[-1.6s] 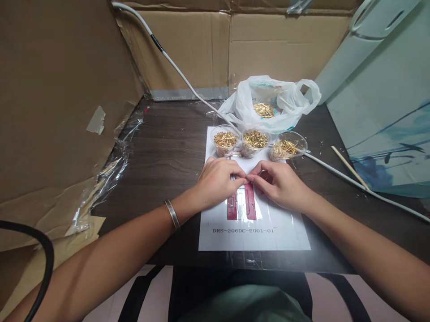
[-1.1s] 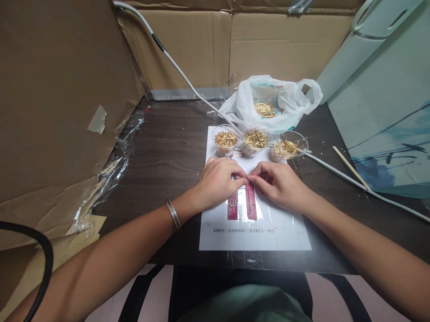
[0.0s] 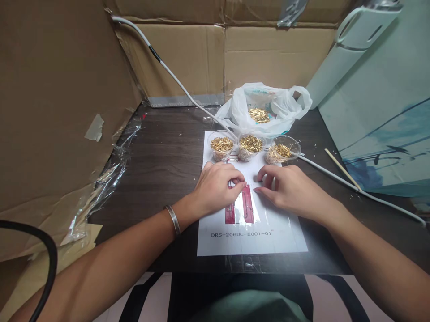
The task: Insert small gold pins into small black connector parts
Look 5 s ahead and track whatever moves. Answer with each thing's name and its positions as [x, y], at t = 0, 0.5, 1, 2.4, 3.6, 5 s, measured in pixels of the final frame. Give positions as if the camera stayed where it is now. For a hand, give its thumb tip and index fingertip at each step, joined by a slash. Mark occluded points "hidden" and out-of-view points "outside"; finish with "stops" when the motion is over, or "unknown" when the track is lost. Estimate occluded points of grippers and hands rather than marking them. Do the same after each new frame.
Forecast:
small gold pin: hidden [274, 148] [283, 138] [247, 179] stops
right hand: [258, 189]/[260, 187] [276, 153]/[274, 152] [288, 139]/[287, 143] [251, 180]/[249, 183] [248, 178]/[247, 181] [247, 180]/[251, 185]

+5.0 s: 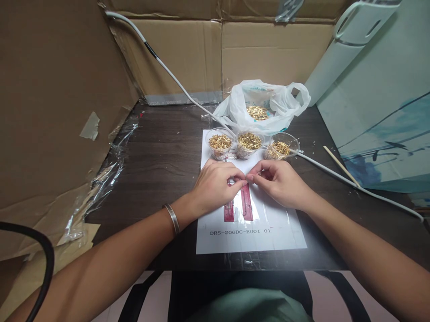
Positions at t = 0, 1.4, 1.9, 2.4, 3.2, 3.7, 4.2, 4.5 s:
small gold pin: [247, 177] [247, 177] [247, 178] [250, 173] [248, 169] [251, 171] stops
left hand: [244, 181]/[244, 183] [245, 181]/[245, 185] [245, 181]/[246, 184] [249, 177]/[249, 179] [248, 171]/[247, 171] [248, 173]/[251, 174] [250, 174]/[245, 178] [246, 174]/[247, 178]
right hand: [246, 178]/[250, 183] [248, 177]/[253, 183] [247, 179]/[252, 185] [251, 167]/[261, 183] [252, 171]/[255, 180] [256, 169]/[260, 181] stops

